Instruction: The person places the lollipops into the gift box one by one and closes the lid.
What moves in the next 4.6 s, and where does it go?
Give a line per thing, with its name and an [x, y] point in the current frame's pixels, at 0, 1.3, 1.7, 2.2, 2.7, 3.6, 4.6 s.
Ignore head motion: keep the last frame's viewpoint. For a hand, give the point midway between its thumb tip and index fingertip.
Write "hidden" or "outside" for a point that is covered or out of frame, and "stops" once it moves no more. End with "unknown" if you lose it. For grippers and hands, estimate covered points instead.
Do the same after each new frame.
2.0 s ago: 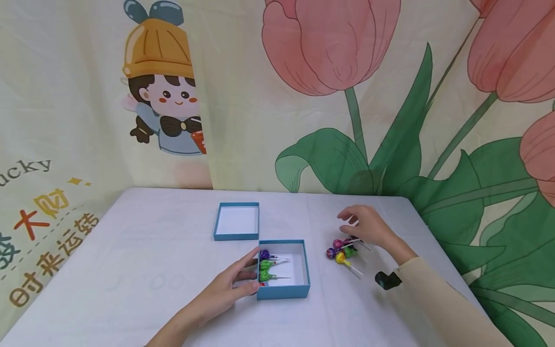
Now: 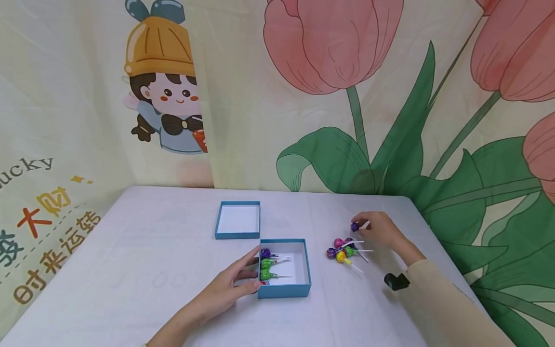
dark purple lollipop: [355, 227] [306, 227] [286, 235] [277, 249] [276, 256] stops
right hand: [338, 226] [290, 227] [272, 234] [264, 248] stops

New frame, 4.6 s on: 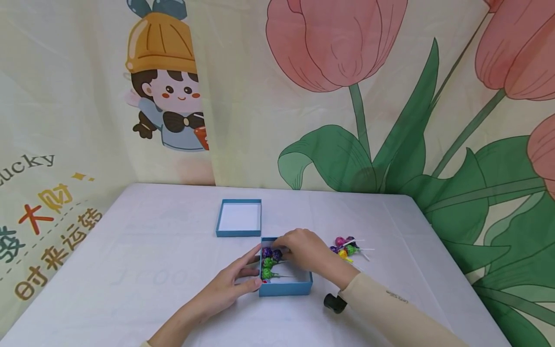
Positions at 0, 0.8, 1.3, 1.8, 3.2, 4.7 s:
pink lollipop: [339, 242] [339, 242] [339, 242] [339, 242] [322, 229] [278, 249]
right hand: [263, 249] [306, 230] [320, 234] [322, 237] [305, 230] [264, 248]

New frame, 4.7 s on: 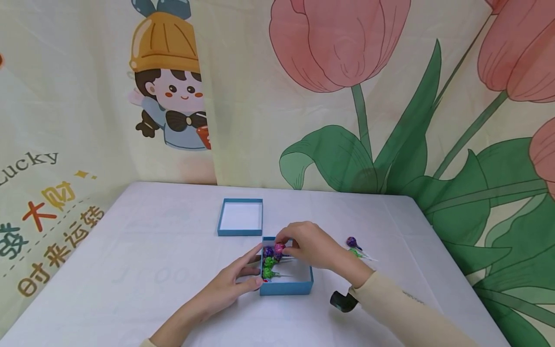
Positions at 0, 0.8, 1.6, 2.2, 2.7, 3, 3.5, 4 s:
pink lollipop: [279, 248] [277, 264] stops
right hand: [265, 247] [262, 262] [263, 263] [281, 243] [293, 242] [304, 244] [313, 247] [314, 250]

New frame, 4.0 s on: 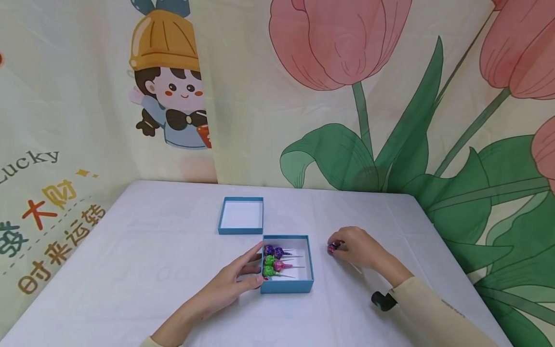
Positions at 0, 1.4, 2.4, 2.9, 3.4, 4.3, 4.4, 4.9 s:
purple and red lollipop: [332, 248] [305, 242] [280, 256] [279, 267] [277, 274] stops
right hand: [315, 248] [289, 244] [264, 259] [262, 269] [262, 273] [271, 261] [276, 255] [308, 239]

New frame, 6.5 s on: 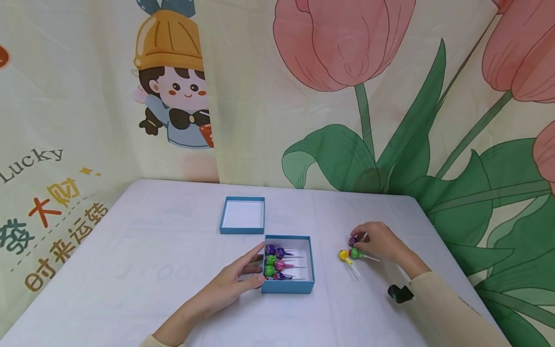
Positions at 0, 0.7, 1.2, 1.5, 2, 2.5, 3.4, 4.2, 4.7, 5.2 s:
purple and red lollipop: [354, 240] [352, 238] [340, 234] [330, 233] [315, 234] [298, 236] [283, 246] [281, 254] stops
right hand: [336, 240] [334, 240] [323, 237] [314, 237] [299, 237] [283, 239] [269, 247] [266, 254] stops

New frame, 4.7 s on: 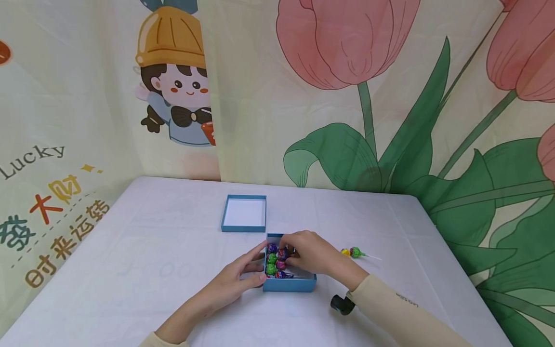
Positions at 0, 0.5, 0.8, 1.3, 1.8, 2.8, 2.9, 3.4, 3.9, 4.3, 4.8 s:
green lollipop: [356, 252] [356, 252] [356, 252] [356, 252] [356, 252] [356, 251] [356, 251] [358, 251] [345, 241] [322, 237] [300, 239]
right hand: [267, 254] [270, 251] [284, 240] [315, 236] [333, 243] [339, 251] [339, 252] [341, 252] [327, 242] [305, 239] [284, 241]

